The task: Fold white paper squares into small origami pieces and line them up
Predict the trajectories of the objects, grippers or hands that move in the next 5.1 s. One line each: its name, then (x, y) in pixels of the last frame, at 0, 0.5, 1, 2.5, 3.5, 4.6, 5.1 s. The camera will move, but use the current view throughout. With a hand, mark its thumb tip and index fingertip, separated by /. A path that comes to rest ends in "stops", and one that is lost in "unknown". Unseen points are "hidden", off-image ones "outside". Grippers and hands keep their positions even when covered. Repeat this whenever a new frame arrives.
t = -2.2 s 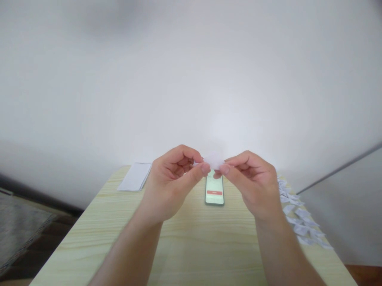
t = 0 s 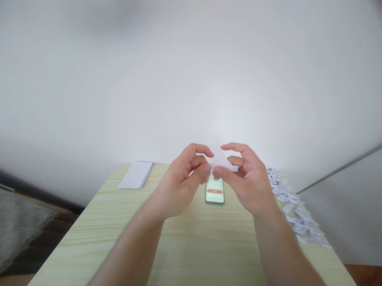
folded white origami paper: (220, 162) (212, 160) (212, 173) (213, 169) (223, 172) (218, 175) (215, 175)
left hand: (211, 164)/(212, 158) (202, 166)/(201, 160) (209, 163)/(204, 177) (210, 158)/(207, 170) (214, 169)/(217, 163) (213, 169)/(213, 167) (212, 167)/(215, 166)
right hand: (216, 168)/(222, 149) (223, 163)/(225, 150) (220, 168)/(224, 155) (219, 172)/(220, 155) (222, 168)/(222, 155) (211, 172)/(213, 182) (211, 171)/(212, 184)

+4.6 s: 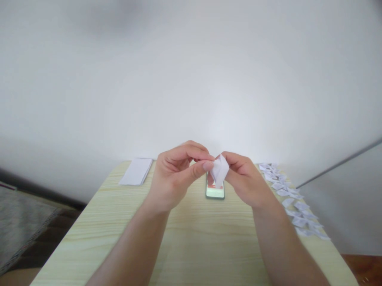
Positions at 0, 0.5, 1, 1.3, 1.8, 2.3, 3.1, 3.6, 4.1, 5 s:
folded white origami paper: (219, 170) (217, 170) (215, 167) (207, 175) (200, 188) (201, 189) (206, 159) (208, 159) (209, 157) (211, 155)
left hand: (215, 164)/(215, 162) (214, 162)/(216, 160) (211, 161)/(212, 160) (208, 156)/(207, 159) (190, 162)/(189, 164) (198, 185)/(203, 184) (206, 160)/(205, 156) (208, 160)/(205, 158) stops
right hand: (212, 167)/(215, 177) (213, 166)/(214, 179) (210, 167)/(209, 187) (214, 167)/(212, 181) (213, 182)/(211, 184) (212, 176)/(210, 178) (210, 160)/(213, 157) (211, 158)/(215, 152) (211, 157)/(216, 151) (219, 157)/(217, 152)

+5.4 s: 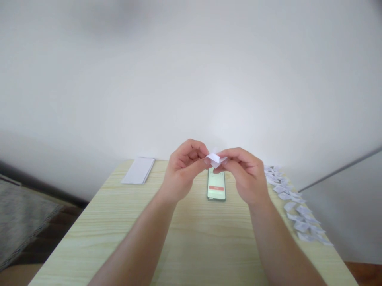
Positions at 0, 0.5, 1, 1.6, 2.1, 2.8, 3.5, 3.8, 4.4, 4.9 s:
folded white origami paper: (216, 160) (218, 164) (217, 164) (220, 165) (220, 165) (217, 162) (218, 166) (220, 170) (219, 171) (219, 167)
left hand: (213, 160)/(209, 156) (216, 161)/(212, 160) (215, 165)/(215, 158) (213, 170)/(219, 169) (212, 170)/(218, 176) (216, 166)/(212, 165) (212, 164)/(217, 167) (212, 168)/(215, 172) (213, 168)/(218, 177) (211, 161)/(213, 171)
right hand: (224, 160)/(218, 157) (221, 163)/(220, 160) (221, 166)/(222, 162) (220, 167)/(218, 160) (220, 168)/(217, 161) (221, 165)/(226, 159) (222, 164)/(221, 164) (219, 168)/(220, 165) (220, 169)/(222, 168) (217, 173)/(218, 169)

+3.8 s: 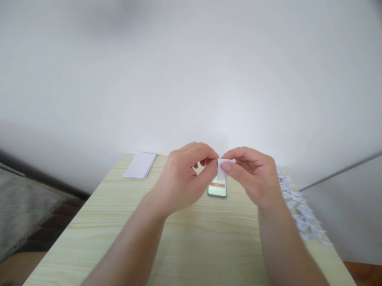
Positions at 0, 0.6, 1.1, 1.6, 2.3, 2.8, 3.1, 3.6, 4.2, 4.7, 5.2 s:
folded white origami paper: (223, 167) (222, 168) (222, 163) (223, 159) (220, 160) (219, 161) (220, 162) (216, 153) (214, 155) (211, 159) (213, 159)
left hand: (214, 164)/(217, 169) (216, 164)/(221, 174) (213, 157)/(215, 167) (218, 163)/(218, 163) (216, 164)/(219, 158) (218, 162)/(217, 166) (219, 162)/(218, 164) (218, 156)/(216, 162) (212, 154)/(211, 157) (207, 153)/(206, 153) (209, 152)/(209, 153)
right hand: (222, 165)/(222, 162) (223, 165)/(225, 165) (219, 169)/(220, 165) (222, 164)/(223, 163) (225, 159)/(229, 156) (223, 161)/(225, 160) (224, 162)/(227, 168) (224, 159)/(224, 166) (216, 161)/(218, 171) (220, 164)/(220, 152) (218, 164)/(217, 155)

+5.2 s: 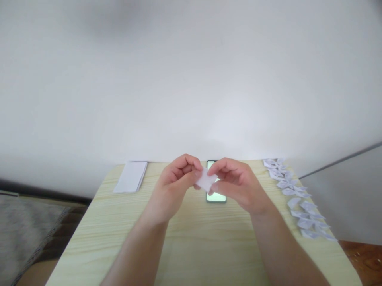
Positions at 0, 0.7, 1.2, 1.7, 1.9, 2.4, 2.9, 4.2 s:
folded white origami paper: (207, 180) (211, 181) (211, 174) (212, 175) (217, 204) (218, 257) stops
left hand: (201, 170)/(201, 171) (205, 169)/(205, 172) (212, 181)/(209, 175) (207, 179)/(208, 178) (211, 215)/(216, 214) (211, 262)/(213, 262) (210, 257)/(211, 259) (208, 254)/(207, 262)
right hand: (212, 189)/(211, 176) (216, 188)/(213, 175) (216, 177)/(215, 172) (219, 180)/(219, 177) (224, 212)/(220, 209) (226, 258)/(224, 256) (224, 252)/(227, 258) (220, 248)/(227, 256)

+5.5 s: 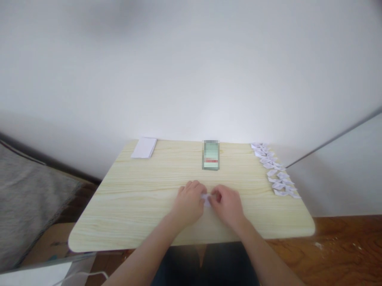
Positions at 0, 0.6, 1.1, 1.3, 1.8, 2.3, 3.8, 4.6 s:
folded white origami paper: (207, 199) (211, 187) (206, 200) (205, 200) (204, 199) (204, 199) (201, 200) (199, 199)
left hand: (202, 199)/(207, 196) (208, 189)/(205, 189) (198, 202)/(206, 198) (199, 205)/(203, 202) (200, 200)/(198, 203) (200, 199)/(200, 201) (196, 199)/(195, 197) (194, 196)/(196, 196)
right hand: (212, 197)/(214, 196) (214, 189)/(212, 189) (212, 203)/(209, 203) (210, 203)/(209, 204) (209, 200)/(210, 201) (209, 200)/(211, 203) (203, 204)/(204, 197) (204, 196)/(203, 197)

